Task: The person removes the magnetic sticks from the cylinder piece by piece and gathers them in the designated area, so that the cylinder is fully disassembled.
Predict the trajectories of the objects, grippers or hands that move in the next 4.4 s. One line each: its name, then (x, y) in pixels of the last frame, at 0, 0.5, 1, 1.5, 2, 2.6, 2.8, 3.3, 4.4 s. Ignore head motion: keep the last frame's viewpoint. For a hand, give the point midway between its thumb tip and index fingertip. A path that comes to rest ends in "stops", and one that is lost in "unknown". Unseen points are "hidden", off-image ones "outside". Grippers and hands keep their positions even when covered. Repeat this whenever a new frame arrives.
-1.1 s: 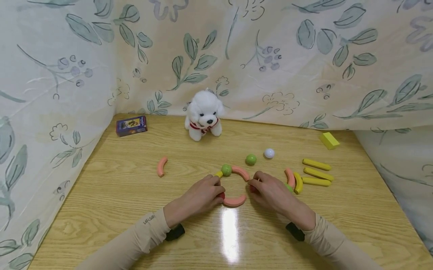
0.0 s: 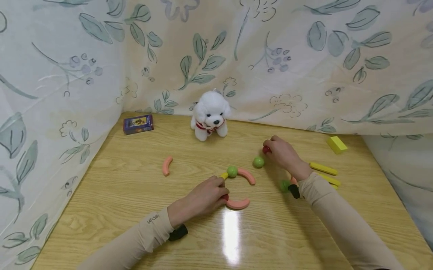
red magnetic ball: (225, 198) (226, 198) (227, 194) (228, 187) (227, 185) (241, 183) (242, 183) (241, 183) (240, 186)
green magnetic ball: (232, 172) (233, 172) (244, 175) (254, 181) (252, 184) (252, 212) (254, 213) (254, 212) (260, 213)
pink curved magnetic stick: (238, 205) (239, 205) (237, 207) (231, 205) (231, 205) (230, 185) stops
pink curved magnetic stick: (247, 175) (248, 175) (254, 179) (259, 189) (260, 202) (237, 221) (238, 221) (238, 222) (248, 226)
yellow curved magnetic stick: (223, 177) (224, 177) (232, 177) (239, 177) (240, 178) (252, 192) (252, 196) (254, 196) hidden
left hand: (229, 200) (229, 200) (229, 195) (230, 189) (231, 206) (229, 197) (230, 192) (229, 189) (226, 190)
right hand: (268, 149) (264, 156) (257, 191) (257, 203) (257, 190) (254, 207) (251, 195) (245, 187) (242, 189)

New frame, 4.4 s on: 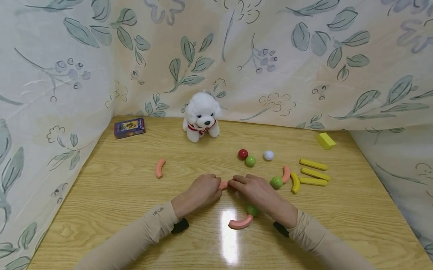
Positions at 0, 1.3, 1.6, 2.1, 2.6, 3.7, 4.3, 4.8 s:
red magnetic ball: (232, 185) (234, 185) (235, 184) (235, 184) (241, 180) (247, 180) stops
green magnetic ball: (252, 211) (254, 210) (253, 210) (253, 210) (248, 209) (236, 205) stops
pink curved magnetic stick: (223, 185) hidden (167, 171) stops
pink curved magnetic stick: (241, 224) (241, 223) (239, 223) (241, 223) (233, 215) (228, 206) stops
left hand: (219, 190) (170, 167) (195, 178) (233, 218) (226, 214) (230, 207) stops
right hand: (234, 188) (238, 185) (241, 183) (252, 193) (252, 193) (235, 207) stops

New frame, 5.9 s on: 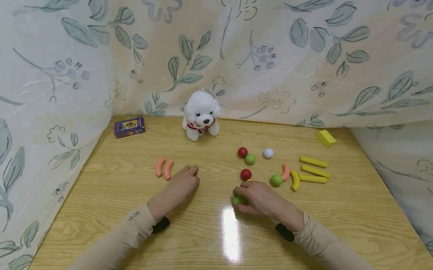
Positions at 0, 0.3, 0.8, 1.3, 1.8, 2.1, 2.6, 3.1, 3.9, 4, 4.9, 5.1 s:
red magnetic ball: (246, 175) (245, 173) (245, 173) (244, 172) (244, 174) (247, 178) (241, 195) (239, 198) hidden hidden (261, 158) (261, 159)
green magnetic ball: (237, 201) (238, 200) (238, 200) (238, 199) (235, 197) (223, 189) (219, 185) (215, 182) stops
yellow curved magnetic stick: (250, 181) (249, 179) (249, 179) (249, 188) (248, 190) (239, 193) (226, 196) (231, 199) (230, 201) stops
right hand: (238, 202) (238, 200) (238, 200) (247, 179) (249, 177) (248, 181) (240, 197) (237, 200) (238, 201) (238, 200) (261, 157) (261, 158)

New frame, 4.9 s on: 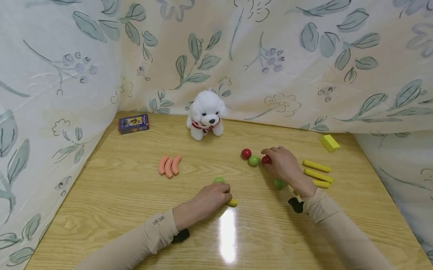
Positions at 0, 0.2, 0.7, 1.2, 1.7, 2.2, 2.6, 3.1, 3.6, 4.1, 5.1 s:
green magnetic ball: (219, 182) (219, 182) (228, 181) (239, 187) (244, 197) (243, 196) (249, 185) (257, 171) (264, 147) (261, 150) (262, 152)
yellow curved magnetic stick: (231, 202) (231, 202) (231, 204) (231, 193) stops
right hand: (265, 159) (265, 160) (252, 172) (241, 192) (243, 200) (239, 200) (239, 201) (254, 172) (264, 146) (262, 147) (237, 192)

